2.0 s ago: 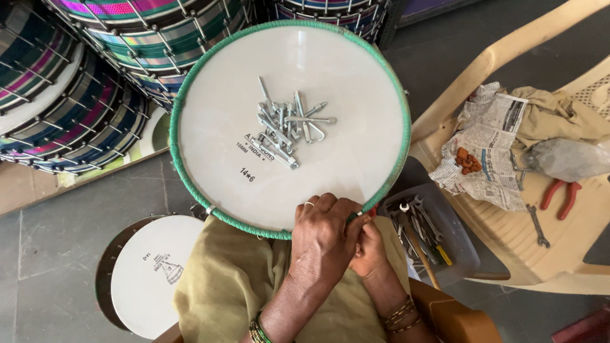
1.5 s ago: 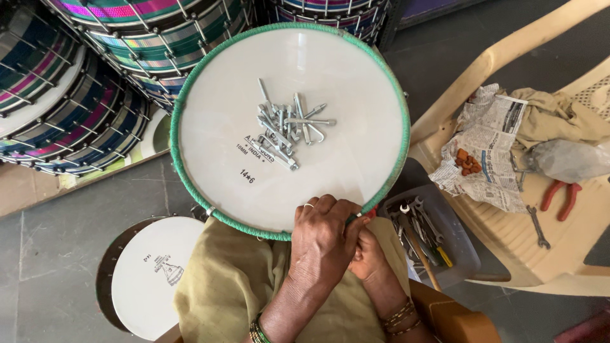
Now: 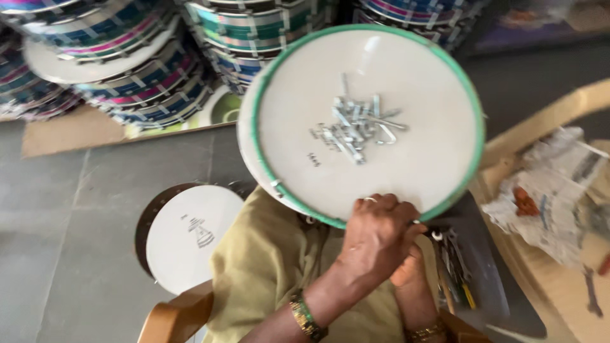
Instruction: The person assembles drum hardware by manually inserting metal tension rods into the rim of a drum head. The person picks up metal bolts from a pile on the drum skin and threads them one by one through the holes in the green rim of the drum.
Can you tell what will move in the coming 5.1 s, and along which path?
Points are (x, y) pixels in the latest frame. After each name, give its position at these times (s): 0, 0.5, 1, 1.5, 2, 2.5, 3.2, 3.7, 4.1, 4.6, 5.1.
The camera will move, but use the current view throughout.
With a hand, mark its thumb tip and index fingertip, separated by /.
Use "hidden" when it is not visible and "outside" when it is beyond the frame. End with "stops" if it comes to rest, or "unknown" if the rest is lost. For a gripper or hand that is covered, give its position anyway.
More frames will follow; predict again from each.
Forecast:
green-rimmed white drum: (368, 126) (357, 123) (367, 136) (365, 131) (363, 128) (358, 125) (354, 129) stops
left hand: (421, 230)/(410, 221) (415, 233)/(410, 216) (280, 160)/(242, 139) (275, 184)/(289, 190) (270, 181)/(296, 184) (244, 162)/(267, 157) (387, 169)/(386, 147) (391, 153)/(381, 161) (390, 151)/(380, 157) (394, 154)/(385, 160) (397, 157)/(392, 152)
right hand: (403, 226)/(393, 234) (423, 223)/(408, 235) (566, 249)/(529, 243) (510, 119)/(501, 119) (478, 146)/(478, 135) (431, 157)/(431, 145) (400, 170)/(398, 165) (391, 180)/(398, 168) (407, 185)/(402, 159) (397, 179)/(401, 167) (395, 179)/(395, 176)

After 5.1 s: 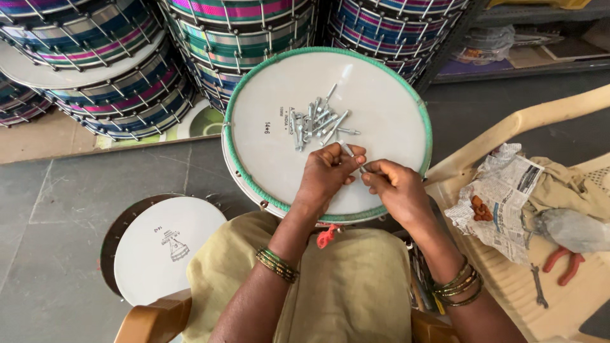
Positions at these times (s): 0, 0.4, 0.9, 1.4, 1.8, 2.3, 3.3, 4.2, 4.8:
hooked metal tension rod: (355, 158) (355, 157) (350, 159) (350, 160) (350, 160) (349, 160) (346, 156) (340, 217) (358, 253)
left hand: (363, 157)/(359, 154) (363, 161)/(360, 157) (362, 155)/(352, 160) (360, 155)/(351, 156) (352, 151)/(346, 157) (358, 150)/(347, 156) (352, 154)/(349, 149) (343, 229)/(345, 214) (351, 273)/(351, 262)
right hand: (362, 177)/(362, 175) (360, 178)/(363, 175) (357, 179)/(366, 177) (355, 181)/(365, 178) (355, 181)/(366, 176) (349, 185)/(363, 181) (354, 179)/(366, 179) (373, 180)/(369, 185) (360, 263)/(360, 259)

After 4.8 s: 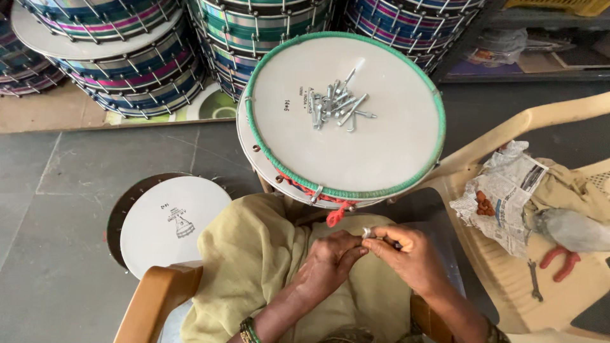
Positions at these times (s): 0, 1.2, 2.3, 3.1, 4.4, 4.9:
hooked metal tension rod: (369, 233) (364, 208) (365, 200) (359, 197) (366, 198) (365, 196)
left hand: (361, 252)/(362, 241) (350, 219)/(359, 212) (355, 204)/(365, 191) (365, 206)/(364, 193) stops
right hand: (370, 243)/(370, 240) (369, 214)/(372, 206) (368, 208)/(369, 202) (365, 241)/(362, 235) (348, 217)/(341, 211) (350, 215)/(341, 207)

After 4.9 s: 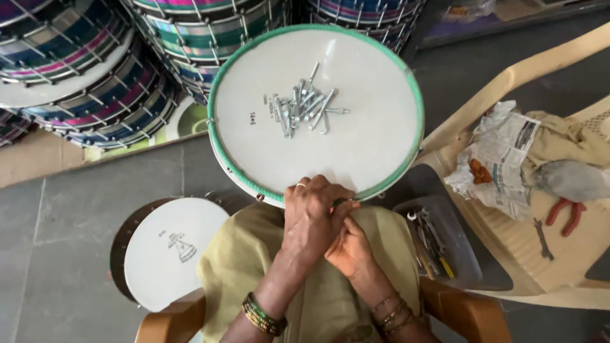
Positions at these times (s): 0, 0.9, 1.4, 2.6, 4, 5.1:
right hand: (345, 216)/(335, 210) (349, 221)/(338, 213) (347, 215)/(338, 214) (344, 215)/(336, 216) (362, 217)/(370, 218) (351, 223)/(343, 216)

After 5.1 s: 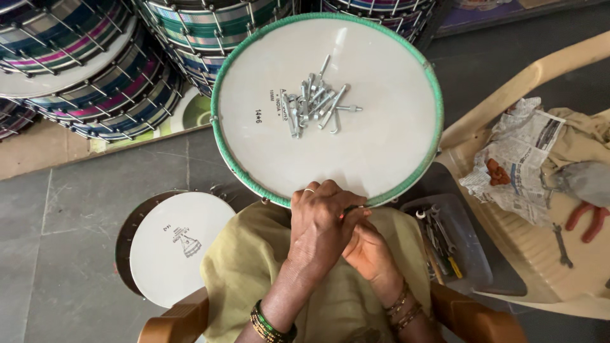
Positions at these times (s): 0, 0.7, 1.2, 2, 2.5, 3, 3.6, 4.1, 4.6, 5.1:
hooked metal tension rod: (360, 207) (359, 207) (361, 205) (361, 206) (361, 206) (360, 205) (361, 205) (361, 206) (250, 204) (250, 204)
left hand: (365, 212)/(360, 203) (365, 213)/(360, 201) (365, 212)/(358, 201) (366, 211)/(357, 202) (366, 213)/(358, 204) (365, 212)/(357, 203) (365, 211)/(357, 202) (367, 213)/(358, 203) (377, 220)/(364, 202) (403, 206)/(405, 202)
right hand: (358, 221)/(350, 214) (357, 220)/(349, 218) (358, 211)/(349, 219) (360, 216)/(354, 228) (357, 216)/(352, 225) (358, 215)/(349, 221) (357, 215)/(350, 222) (360, 217)/(352, 225) (371, 210)/(351, 210) (425, 201)/(407, 194)

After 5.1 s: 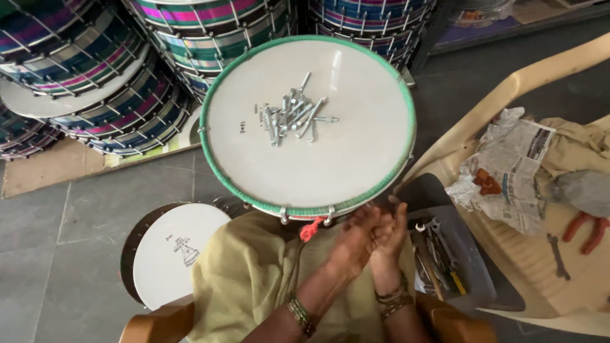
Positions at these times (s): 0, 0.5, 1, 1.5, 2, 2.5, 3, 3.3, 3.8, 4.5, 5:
green-rimmed white drum: (308, 126) (302, 130) (298, 133) (290, 136) stops
hooked metal tension rod: hidden (389, 184) (389, 184) (333, 225) (335, 223) (334, 227) (338, 226) (338, 224) (335, 217) hidden hidden
left hand: (377, 213)/(380, 209) (352, 218)/(355, 219) (283, 230)/(292, 230) (310, 237)/(317, 231) (313, 242)/(318, 238) (330, 235)/(321, 209) (331, 228)/(322, 211) (329, 225)/(324, 211) stops
right hand: (403, 208)/(386, 202) (386, 197)/(384, 184) (360, 216)/(358, 212) (333, 238)/(335, 231) (321, 231)/(322, 232) (336, 233)/(333, 229) (337, 231)/(338, 233) (339, 231)/(339, 235) (343, 232)/(337, 229) (333, 227)/(321, 222) (337, 230)/(326, 226)

